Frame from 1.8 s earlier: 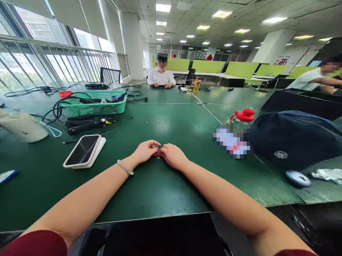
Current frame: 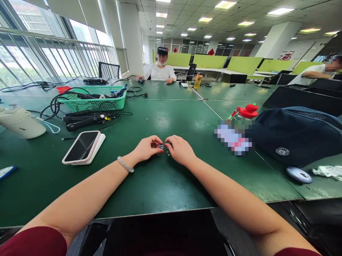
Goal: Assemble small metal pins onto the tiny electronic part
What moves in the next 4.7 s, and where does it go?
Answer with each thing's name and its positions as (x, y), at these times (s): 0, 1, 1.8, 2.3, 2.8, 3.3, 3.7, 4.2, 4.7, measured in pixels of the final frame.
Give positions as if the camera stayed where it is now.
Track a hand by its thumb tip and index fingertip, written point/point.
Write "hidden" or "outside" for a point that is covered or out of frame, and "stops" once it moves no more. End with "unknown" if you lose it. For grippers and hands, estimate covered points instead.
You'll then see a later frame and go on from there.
left hand: (163, 152)/(161, 145) (158, 147)/(156, 142) (164, 153)/(159, 147) (160, 148)/(155, 143) (161, 148)/(157, 143) (157, 146)/(154, 141) (163, 149)/(159, 144) (163, 146)/(159, 143) (161, 145)/(158, 142)
right hand: (166, 144)/(166, 144) (157, 155)/(160, 155) (163, 148)/(163, 149) (162, 148)/(158, 146) (163, 149)/(157, 144) (159, 157)/(158, 157) (165, 143)/(164, 145) (166, 144)/(164, 144) (165, 147)/(162, 144)

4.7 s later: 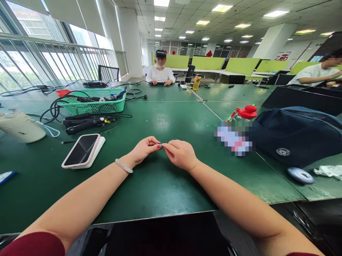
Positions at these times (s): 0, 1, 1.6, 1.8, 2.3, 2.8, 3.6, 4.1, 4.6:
left hand: (161, 147)/(158, 144) (161, 145)/(157, 143) (162, 150)/(159, 146) (162, 151)/(159, 147) (163, 152)/(159, 146) (164, 154)/(159, 149) (164, 148)/(166, 145) (142, 143)/(144, 139) (124, 140)/(123, 138)
right hand: (165, 149)/(162, 146) (169, 155)/(169, 157) (171, 151)/(167, 150) (172, 150)/(171, 151) (174, 148)/(173, 150) (167, 149)/(166, 150) (161, 152)/(164, 149) (165, 148)/(168, 147) (163, 153)/(165, 152)

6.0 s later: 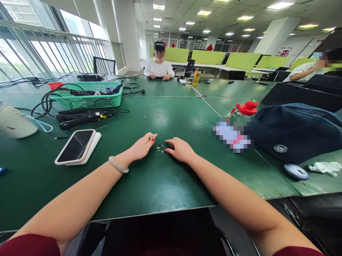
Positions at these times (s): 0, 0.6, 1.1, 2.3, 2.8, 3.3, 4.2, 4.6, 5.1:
tiny blue circuit board: (152, 137) (158, 142) (156, 139) (162, 144) (157, 143) (157, 144) (158, 146) stops
left hand: (158, 138)/(156, 141) (161, 140)/(163, 143) (160, 139)/(162, 137) (163, 148)/(164, 139) (159, 146)/(163, 144) (160, 147)/(161, 142) (162, 151)/(160, 144) stops
right hand: (165, 150)/(166, 143) (166, 153)/(165, 149) (166, 145)/(165, 145) (165, 143)/(163, 134) (168, 157)/(164, 147) (165, 155)/(166, 155) (163, 148)/(162, 148) (162, 148)/(164, 146) (164, 153)/(166, 153)

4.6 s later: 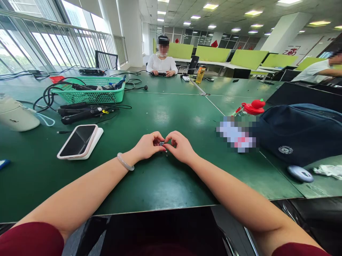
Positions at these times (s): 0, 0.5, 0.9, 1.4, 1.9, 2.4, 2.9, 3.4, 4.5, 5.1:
right hand: (165, 145)/(167, 143) (167, 150)/(168, 150) (167, 154)/(167, 155) (166, 145)/(165, 147) (165, 146)/(165, 148) (164, 146)/(168, 144) (165, 145)/(164, 145) (166, 144)/(168, 144) (164, 153)/(166, 153) (169, 157)/(170, 157)

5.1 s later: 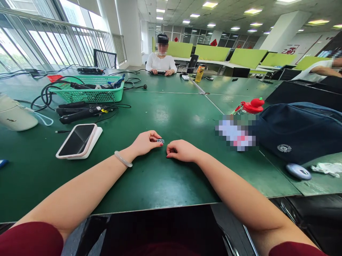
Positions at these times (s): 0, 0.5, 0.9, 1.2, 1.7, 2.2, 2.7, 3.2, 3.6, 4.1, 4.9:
small metal pin: hidden (171, 148) (172, 148) (170, 149) (169, 141) hidden hidden hidden hidden hidden hidden
left hand: (163, 145)/(161, 140) (164, 145)/(161, 141) (164, 146)/(161, 142) (165, 150)/(163, 144) (165, 149)/(161, 144) (166, 151)/(162, 145) (166, 148)/(161, 143) (166, 141)/(167, 137) (161, 140)/(162, 137) (121, 130)/(122, 129) (131, 127)/(131, 129)
right hand: (168, 156)/(170, 156) (173, 147)/(169, 147) (175, 149)/(173, 148) (173, 145)/(173, 147) (172, 141)/(172, 143) (166, 144)/(166, 145) (168, 143)/(166, 142) (164, 143)/(167, 142) (162, 144)/(166, 144) (175, 136)/(174, 139) (170, 143)/(168, 144)

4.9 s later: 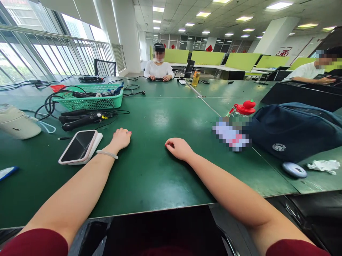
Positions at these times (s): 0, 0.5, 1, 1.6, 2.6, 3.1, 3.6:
left hand: (130, 133)/(130, 135) (160, 143)/(158, 149) (159, 140)/(161, 139) (159, 143)/(161, 136) (161, 147)/(166, 142) (160, 146)/(165, 140) (161, 147)/(164, 139)

